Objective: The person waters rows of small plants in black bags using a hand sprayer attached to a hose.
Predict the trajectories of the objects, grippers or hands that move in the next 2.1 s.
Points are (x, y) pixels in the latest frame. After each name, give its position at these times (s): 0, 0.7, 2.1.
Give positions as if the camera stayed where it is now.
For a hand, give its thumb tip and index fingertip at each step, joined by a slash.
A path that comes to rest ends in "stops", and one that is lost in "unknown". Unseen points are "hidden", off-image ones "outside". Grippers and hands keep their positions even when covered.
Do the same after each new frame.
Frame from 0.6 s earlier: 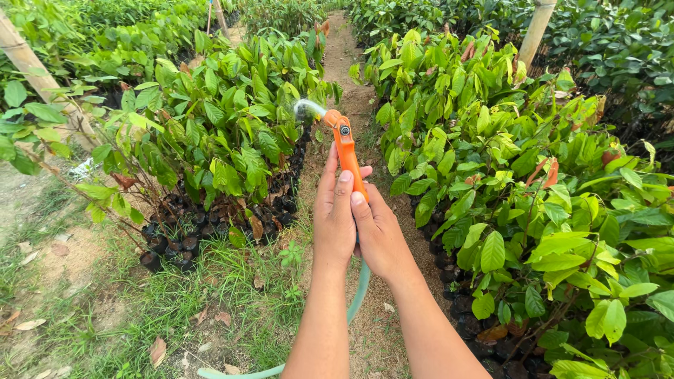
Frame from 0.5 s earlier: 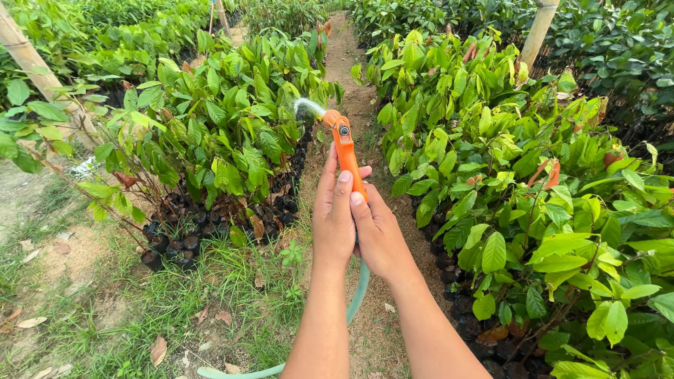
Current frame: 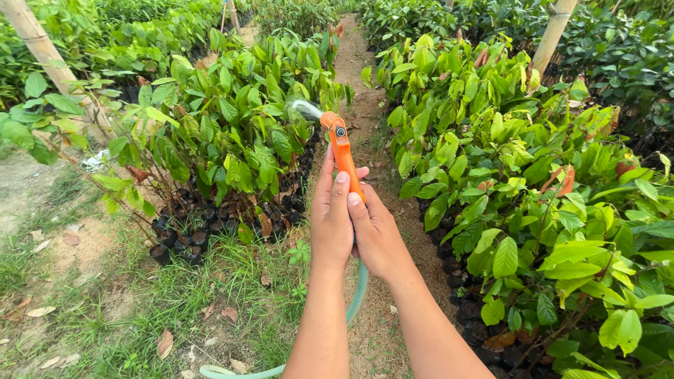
orange hand sprayer on green hose: (341, 146) (340, 147) (305, 215)
left hand: (343, 174)/(335, 144) (341, 178)/(333, 145) (286, 235)/(292, 210)
right hand: (352, 195)/(342, 188) (348, 199)/(345, 183) (298, 234)/(302, 213)

